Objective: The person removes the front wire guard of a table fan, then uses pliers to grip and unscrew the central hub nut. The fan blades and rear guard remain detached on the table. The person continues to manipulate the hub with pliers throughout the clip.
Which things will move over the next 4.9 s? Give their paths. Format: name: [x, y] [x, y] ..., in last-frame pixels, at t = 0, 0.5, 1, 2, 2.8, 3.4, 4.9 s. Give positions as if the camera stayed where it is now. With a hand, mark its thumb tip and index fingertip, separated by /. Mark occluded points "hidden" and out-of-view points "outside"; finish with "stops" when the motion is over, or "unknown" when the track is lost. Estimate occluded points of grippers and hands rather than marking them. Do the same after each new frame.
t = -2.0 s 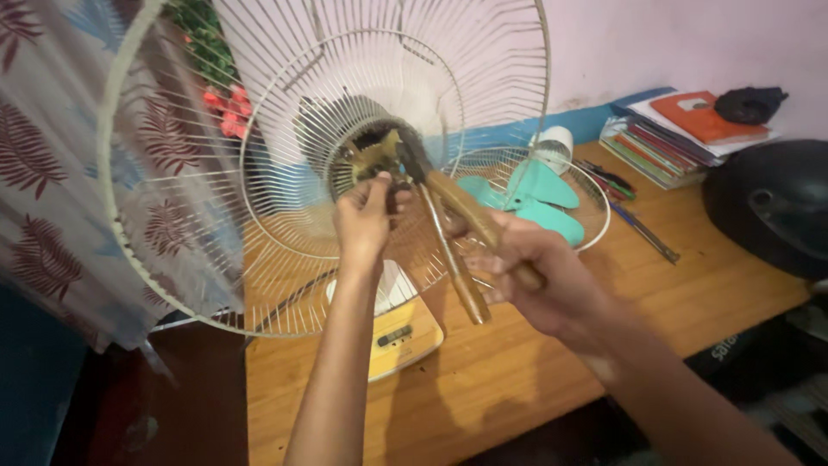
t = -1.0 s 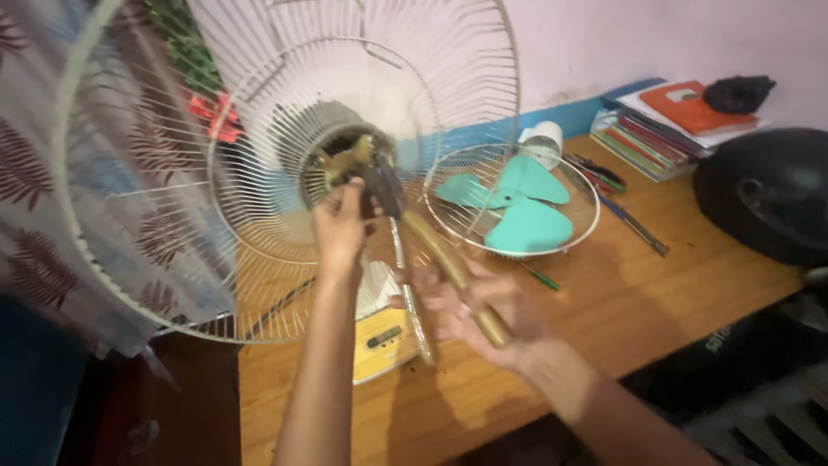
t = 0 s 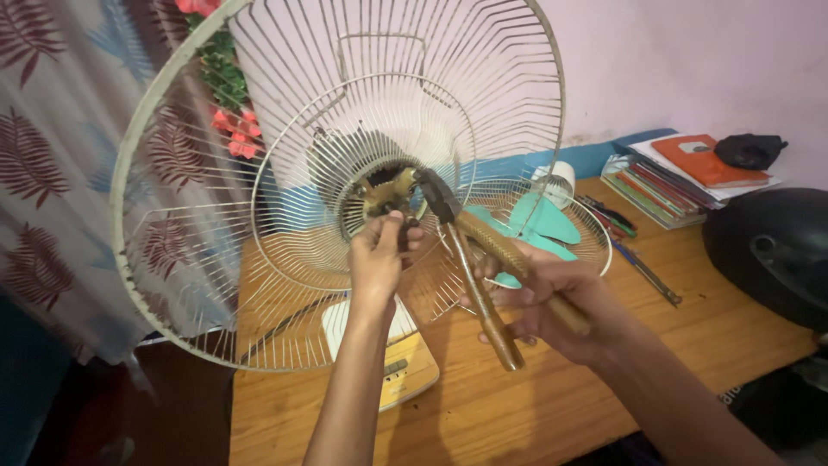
large pliers with brown handles: [468, 243] [478, 257] [480, 247] [480, 253] [491, 230] [507, 218] [462, 245]
left hand: [395, 213]/[408, 222] [399, 211]/[412, 222] [398, 210]/[412, 222] [402, 218]/[418, 227] [485, 221]/[487, 204] [472, 219]/[500, 199] [395, 201]/[411, 228]
right hand: [528, 293]/[478, 247] [533, 299]/[495, 270] [536, 301]/[488, 263] [510, 302]/[473, 271] [544, 332]/[555, 225] [531, 262]/[501, 207] [503, 293]/[461, 276]

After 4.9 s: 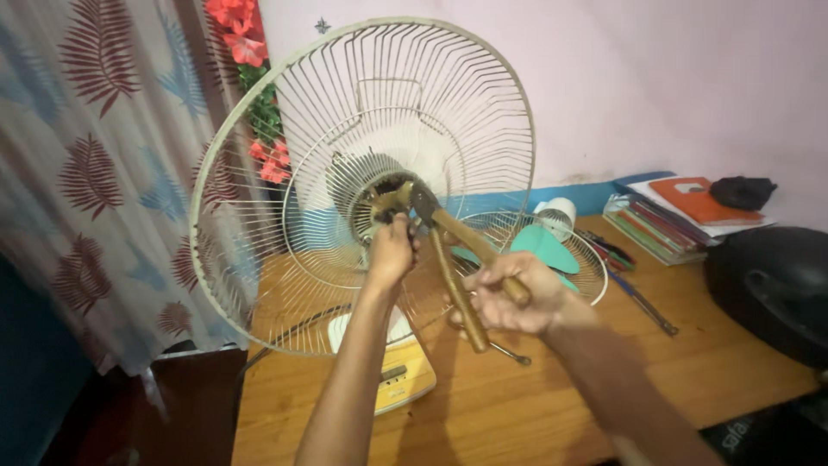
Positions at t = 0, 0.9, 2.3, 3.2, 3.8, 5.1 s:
large pliers with brown handles: [450, 243] [464, 258] [469, 241] [480, 209] [483, 215] [456, 276]
left hand: [402, 215]/[414, 238] [441, 227]/[461, 240] [469, 209]/[472, 213] [408, 211]/[432, 214] [411, 213]/[425, 220] [416, 248]/[435, 269]
right hand: [481, 280]/[450, 270] [506, 311]/[464, 257] [485, 257]/[471, 231] [515, 251]/[467, 207] [508, 267]/[473, 214] [502, 337]/[455, 282]

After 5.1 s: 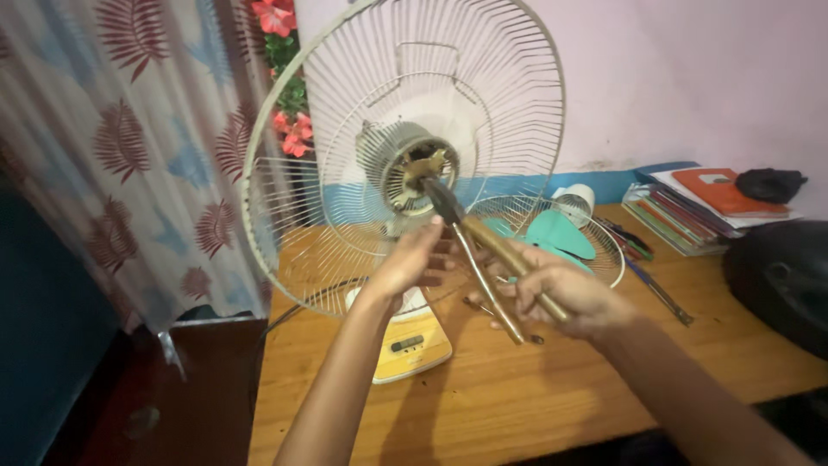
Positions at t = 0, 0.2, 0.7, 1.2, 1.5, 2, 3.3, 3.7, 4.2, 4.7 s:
large pliers with brown handles: [476, 243] [452, 246] [449, 235] [449, 232] [444, 229] [445, 229] [443, 225] [442, 223] [445, 221] [449, 223]
left hand: [435, 216]/[452, 239] [433, 223]/[451, 238] [438, 236]/[442, 227] [439, 230]/[443, 223] [434, 232]/[438, 221] [429, 219]/[441, 216] [418, 201]/[459, 184] [416, 200]/[449, 198] [421, 197]/[451, 204] [429, 198]/[456, 213]
right hand: [520, 303]/[473, 250] [506, 308]/[454, 250] [500, 279]/[451, 233] [495, 273]/[455, 228] [493, 275]/[456, 226] [484, 265]/[444, 232] [481, 240]/[479, 195] [459, 273]/[481, 201] [466, 293]/[449, 230] [454, 316]/[445, 237]

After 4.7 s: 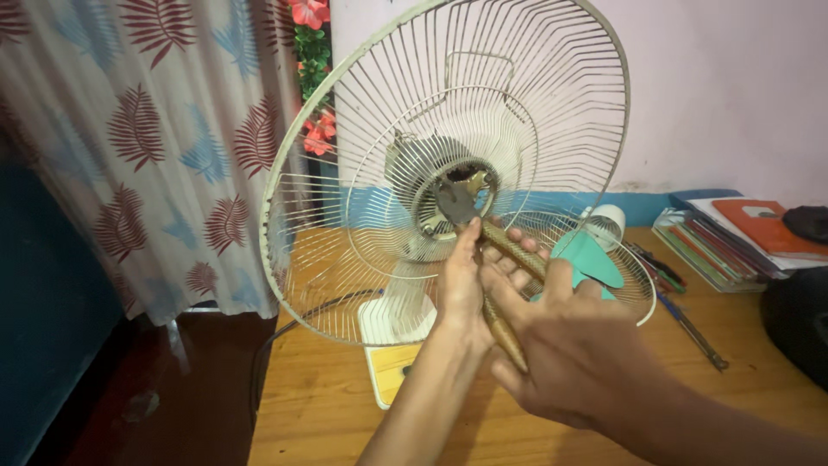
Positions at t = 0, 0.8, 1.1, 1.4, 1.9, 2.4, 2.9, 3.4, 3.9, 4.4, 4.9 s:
large pliers with brown handles: [495, 249] [448, 268] [424, 273] [413, 263] [427, 289] [470, 265] [463, 261] [473, 266] [466, 258] [469, 254] [468, 251]
left hand: [472, 218]/[502, 236] [461, 236]/[469, 247] [457, 236]/[443, 253] [437, 238]/[420, 235] [443, 256]/[429, 272] [449, 246]/[459, 249] [440, 229]/[458, 241] [447, 230]/[461, 245] [445, 223]/[457, 236] [439, 213]/[455, 229] [435, 213]/[454, 228]
right hand: [499, 357]/[491, 264] [448, 336]/[460, 275] [419, 307]/[419, 301] [417, 274]/[391, 279] [411, 368]/[401, 317] [531, 326]/[478, 281] [486, 308]/[459, 284] [498, 309]/[471, 281] [510, 295]/[469, 266] [510, 273]/[467, 259] [505, 274]/[462, 257]

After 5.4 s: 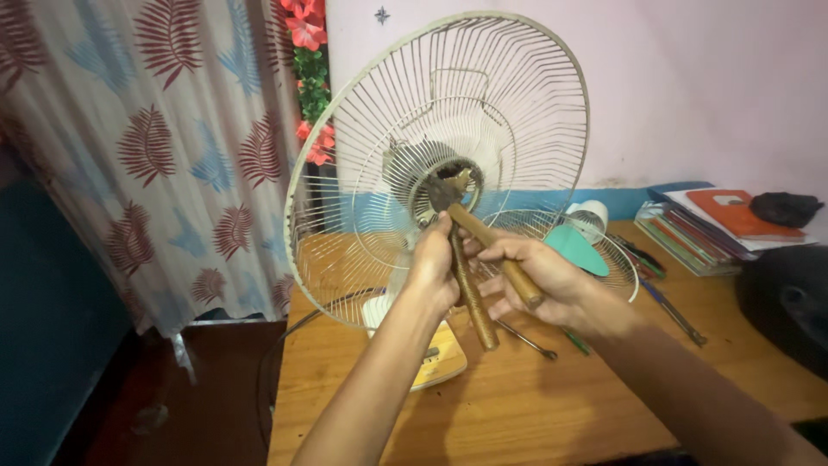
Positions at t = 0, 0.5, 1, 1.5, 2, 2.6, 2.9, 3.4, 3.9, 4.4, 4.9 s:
large pliers with brown handles: [467, 239] [467, 241] [470, 237] [485, 224] [489, 220] [487, 217] [490, 218] [484, 226] [476, 231] [478, 246] [464, 308]
left hand: [442, 214]/[459, 226] [444, 216]/[458, 227] [465, 214]/[484, 211] [478, 205]/[481, 204] [476, 200]/[491, 204] [298, 195]/[253, 165] [282, 194]/[286, 201] [282, 195]/[285, 197] stops
right hand: [485, 255]/[461, 245] [489, 254]/[461, 244] [487, 249]/[465, 227] [507, 306]/[487, 228] [518, 267]/[487, 212] [505, 256]/[469, 211] [506, 258]/[473, 211] [490, 278]/[474, 213] [491, 290]/[480, 212] [503, 314]/[473, 231] [487, 366]/[463, 289]

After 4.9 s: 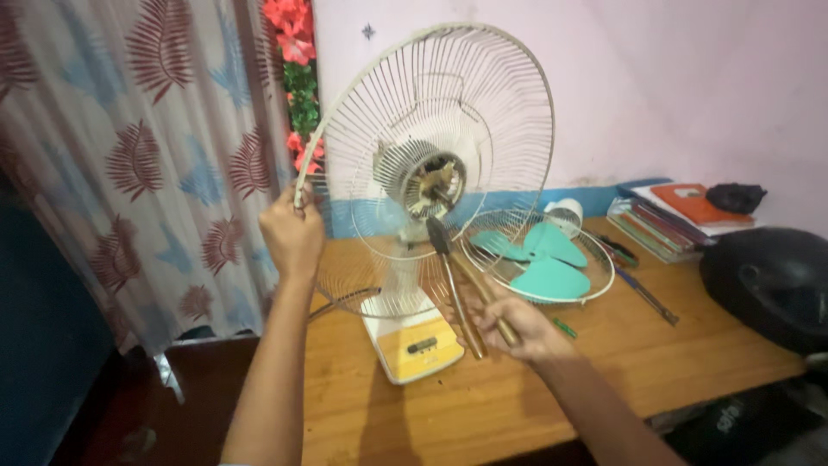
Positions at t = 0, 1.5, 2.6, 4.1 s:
large pliers with brown handles: [462, 278] [465, 229] [466, 222] [466, 229]
left hand: [306, 184]/[306, 185] [314, 187]/[314, 181] [432, 216]/[442, 223] [455, 194]/[471, 203]
right hand: [485, 322]/[460, 265] [474, 236]/[459, 237] [486, 222]/[457, 218] [481, 224]/[462, 223]

